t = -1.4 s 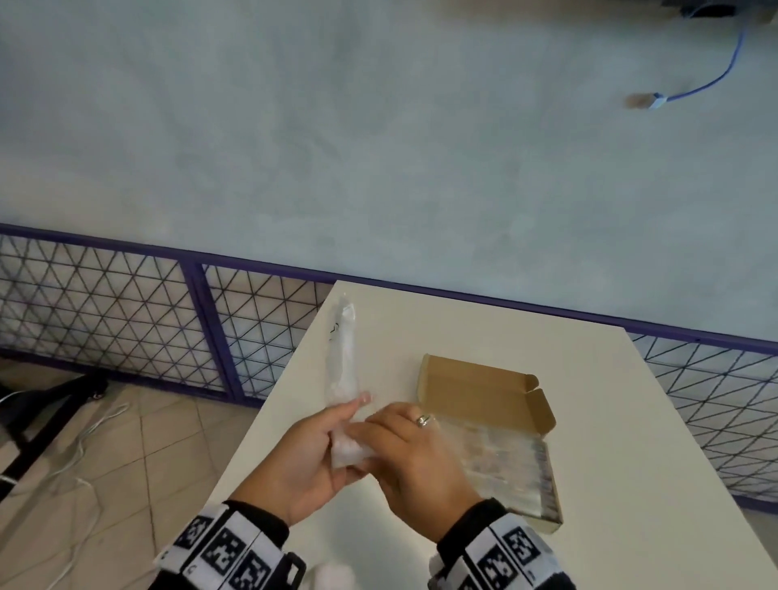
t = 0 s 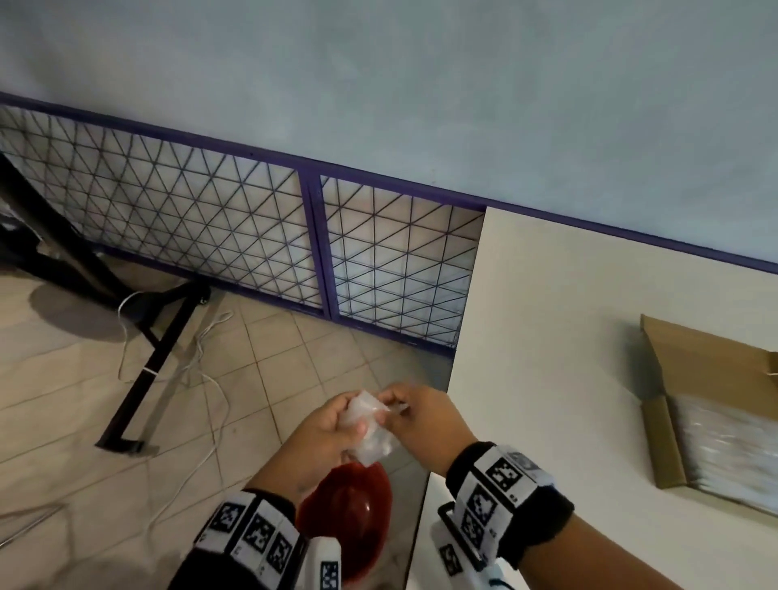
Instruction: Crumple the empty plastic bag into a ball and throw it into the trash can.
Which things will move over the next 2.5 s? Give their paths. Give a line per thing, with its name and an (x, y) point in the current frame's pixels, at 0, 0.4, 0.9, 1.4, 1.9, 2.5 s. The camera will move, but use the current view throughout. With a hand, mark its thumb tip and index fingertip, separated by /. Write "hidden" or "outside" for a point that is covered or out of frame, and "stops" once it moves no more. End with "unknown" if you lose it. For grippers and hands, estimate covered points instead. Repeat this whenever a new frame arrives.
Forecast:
translucent white plastic bag: (368, 428) (329, 473) (341, 510) hidden hidden hidden
left hand: (369, 425)/(376, 400) (328, 475)/(330, 483) (339, 506)/(331, 485) (337, 482)/(340, 466) (509, 361)/(501, 330) (722, 530)/(677, 457)
right hand: (380, 412)/(369, 404) (433, 455)/(447, 409) (427, 456)/(453, 404) (422, 457)/(451, 405) (622, 429)/(568, 391) outside

